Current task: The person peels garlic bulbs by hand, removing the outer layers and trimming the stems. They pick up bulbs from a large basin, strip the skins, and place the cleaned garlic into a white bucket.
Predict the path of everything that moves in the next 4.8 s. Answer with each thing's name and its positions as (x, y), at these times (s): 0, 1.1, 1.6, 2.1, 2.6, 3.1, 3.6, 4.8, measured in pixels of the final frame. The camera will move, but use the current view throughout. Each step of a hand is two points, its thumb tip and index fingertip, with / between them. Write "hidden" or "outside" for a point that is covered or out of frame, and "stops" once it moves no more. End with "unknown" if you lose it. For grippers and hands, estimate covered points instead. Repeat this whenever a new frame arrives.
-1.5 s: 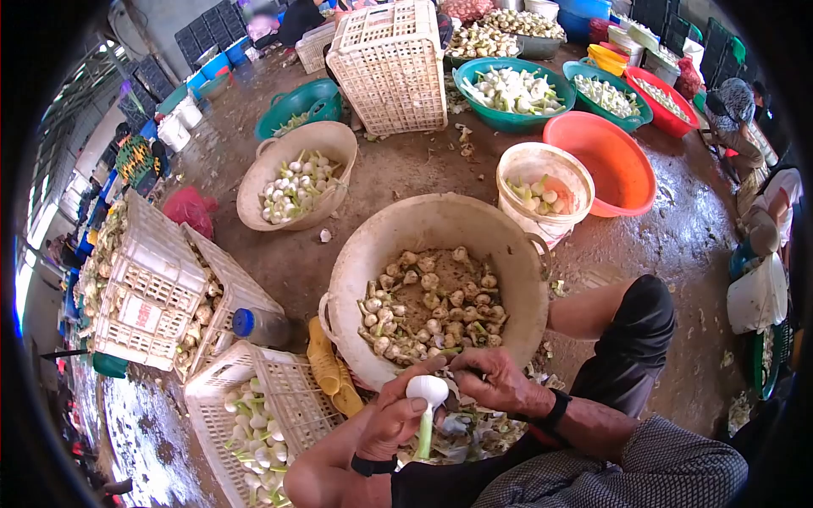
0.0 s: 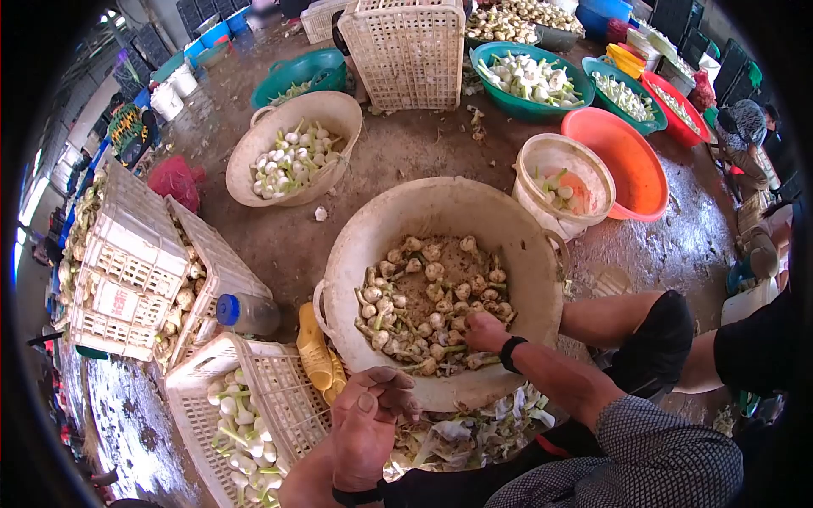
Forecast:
garlic bulb with green stem: hidden (437, 390) (443, 387) (449, 392) (453, 389) (426, 407) (440, 402) (441, 405)
left hand: (362, 395)/(389, 372) (428, 394)/(435, 366) (445, 398)/(437, 368) (459, 403)/(444, 374) (456, 407)/(445, 377) (407, 408)/(423, 380) (415, 395)/(433, 371) (444, 426)/(441, 379)
right hand: (466, 333)/(468, 326) (470, 377)/(460, 373) (469, 375)/(467, 379) (470, 390)/(466, 382) (478, 383)/(472, 379) (470, 392)/(465, 388) (477, 410)/(472, 405) (475, 421)/(469, 415)

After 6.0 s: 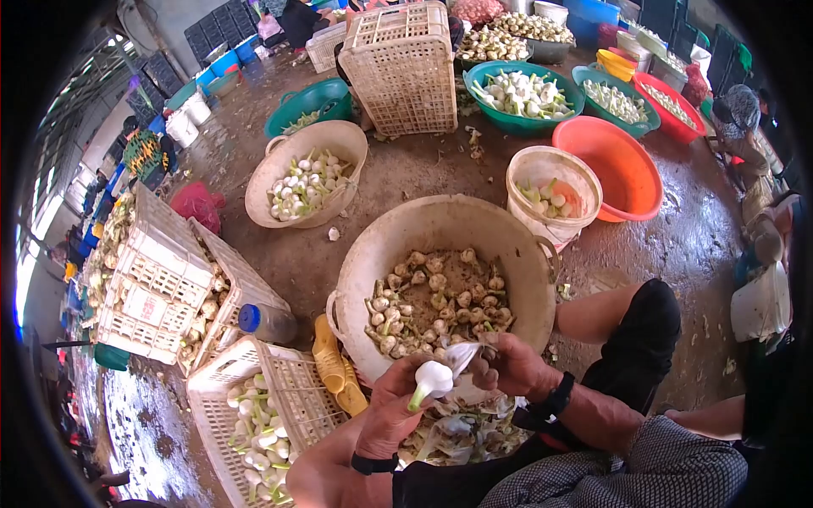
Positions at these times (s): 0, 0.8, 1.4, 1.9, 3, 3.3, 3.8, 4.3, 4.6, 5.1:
garlic bulb with green stem: (432, 380) (439, 375) (512, 263) hidden hidden hidden hidden hidden hidden hidden
garlic bulb with green stem: hidden hidden hidden hidden (431, 354) (433, 370) (437, 372) (444, 374) (440, 380) (410, 379)
left hand: (433, 399)/(426, 355) (431, 390)/(431, 361) (439, 388)/(430, 361) (435, 389)/(430, 364) (425, 375)/(408, 349) (442, 391)/(426, 353) (445, 387)/(429, 357) (451, 389)/(438, 359) (450, 398)/(432, 362) (404, 401)/(410, 352)
right hand: (491, 337)/(482, 357) (450, 408)/(439, 407) (505, 295)/(497, 286) (497, 301)/(505, 304) (460, 361)/(453, 362) (459, 359)/(457, 357) (457, 373)/(456, 378) (467, 378)/(464, 376) (470, 391)/(470, 391) (462, 372)/(458, 384)

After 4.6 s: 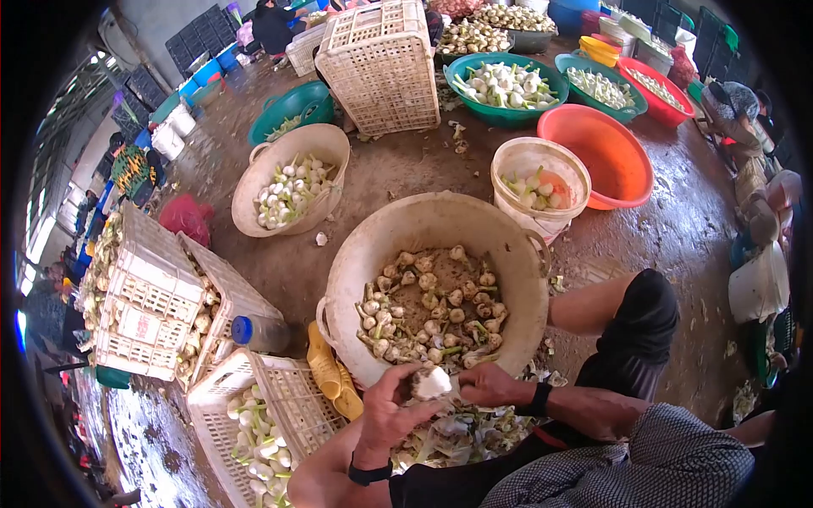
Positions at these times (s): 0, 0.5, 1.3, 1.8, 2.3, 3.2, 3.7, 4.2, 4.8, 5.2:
garlic bulb with green stem: (432, 384) (399, 387) (421, 385) (421, 384) (433, 392) (424, 420) (400, 406) (196, 435) hidden hidden
left hand: (441, 404)/(420, 367) (391, 411)/(396, 360) (414, 391)/(422, 360) (422, 389)/(424, 359) (435, 396)/(438, 370) (406, 428)/(421, 383) (391, 421)/(403, 373) (190, 444)/(186, 405) (194, 434)/(204, 393) (203, 429)/(218, 386)
right hand: (465, 392)/(465, 392) (452, 377)/(449, 388) (466, 389)/(469, 403) (456, 378)/(453, 383) (455, 386)/(457, 400) (469, 377)/(467, 403) (470, 337)/(465, 352) (461, 435)/(469, 425) (451, 445)/(441, 427) (433, 486)/(427, 486)

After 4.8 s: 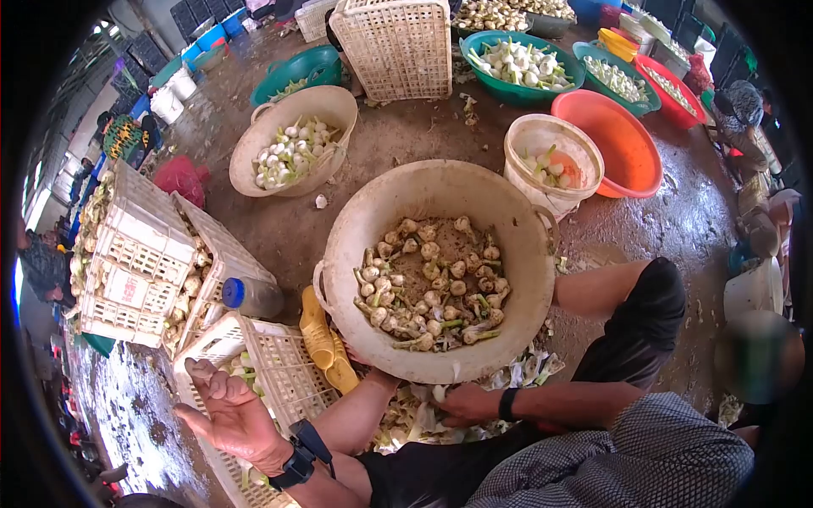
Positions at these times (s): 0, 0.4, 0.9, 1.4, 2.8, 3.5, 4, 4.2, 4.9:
garlic bulb with green stem: hidden hidden hidden hidden hidden (457, 313) (460, 316) (460, 320) (455, 336)
left hand: (177, 408)/(189, 360) (187, 401)/(204, 352) (173, 421)/(189, 366) (171, 385)/(207, 312) (201, 361)/(250, 266) (459, 335)/(445, 287) (463, 323)/(448, 293) (466, 330)/(451, 302) (470, 344)/(460, 308)
right hand: (448, 423)/(438, 404) (427, 465)/(419, 465) (376, 347)/(382, 342) (388, 327)/(374, 312) (411, 349)/(409, 340) (463, 273)/(434, 280) (492, 308)/(479, 313) (487, 319)/(479, 318) (478, 321)/(474, 321)

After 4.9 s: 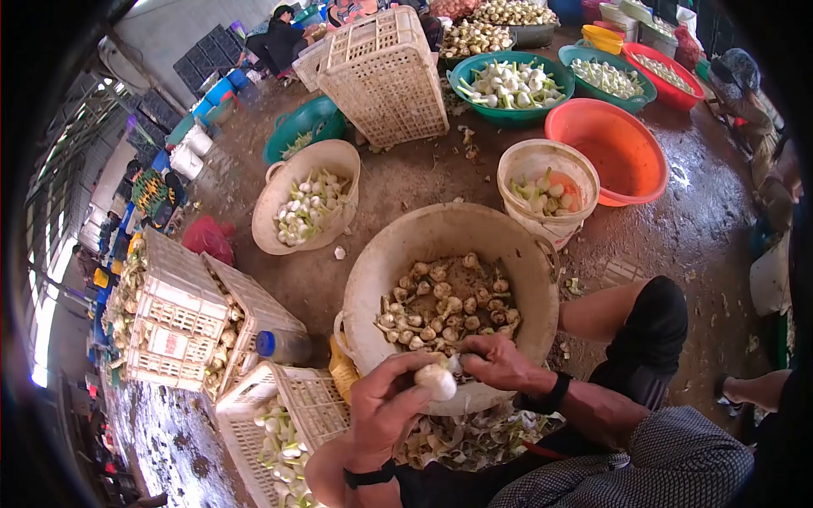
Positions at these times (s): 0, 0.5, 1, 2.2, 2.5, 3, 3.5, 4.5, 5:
garlic bulb with green stem: (436, 381) (408, 396) (425, 394) (425, 399) (426, 380) (433, 386) (428, 398) (469, 261) hidden
left hand: (433, 392)/(428, 361) (378, 394)/(399, 366) (395, 384)/(421, 362) (438, 416)/(437, 375) (437, 397)/(428, 361) (443, 401)/(440, 368) (430, 417)/(436, 376) (426, 415)/(422, 392) (442, 441)/(446, 420)
right hand: (464, 364)/(463, 363) (460, 372)/(452, 379) (471, 389)/(474, 409) (462, 399)/(463, 416) (457, 402)/(461, 414) (457, 399)/(462, 414) (487, 334)/(487, 356) (484, 292)/(477, 299) (449, 278)/(457, 282)

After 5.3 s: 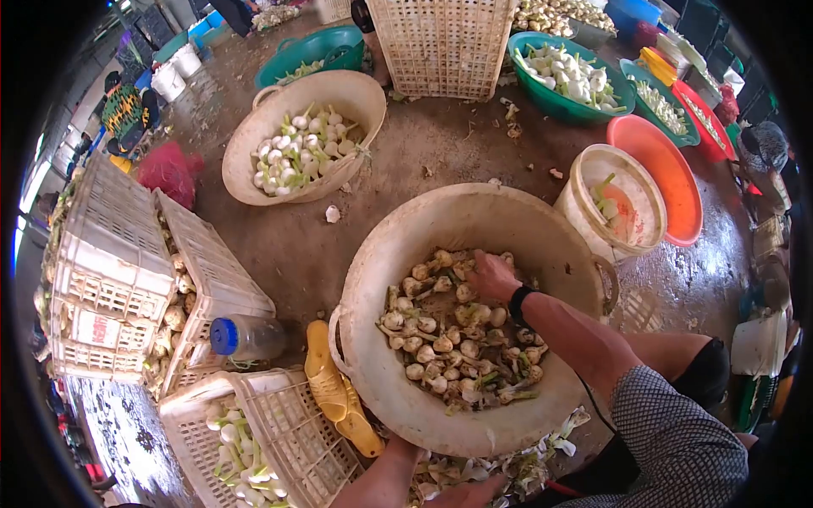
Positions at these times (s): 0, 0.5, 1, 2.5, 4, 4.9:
garlic bulb with green stem: hidden (460, 336) (479, 487) (502, 479) outside outside
left hand: outside/(500, 485) (468, 480)/(445, 450) (497, 506)/(461, 465) (504, 495)/(497, 462) outside/(512, 479) outside/(523, 475)
right hand: (469, 273)/(478, 263) (472, 334)/(459, 326) (529, 474)/(502, 465) (526, 475)/(524, 462) (548, 503)/(528, 492) (553, 502)/(543, 496)

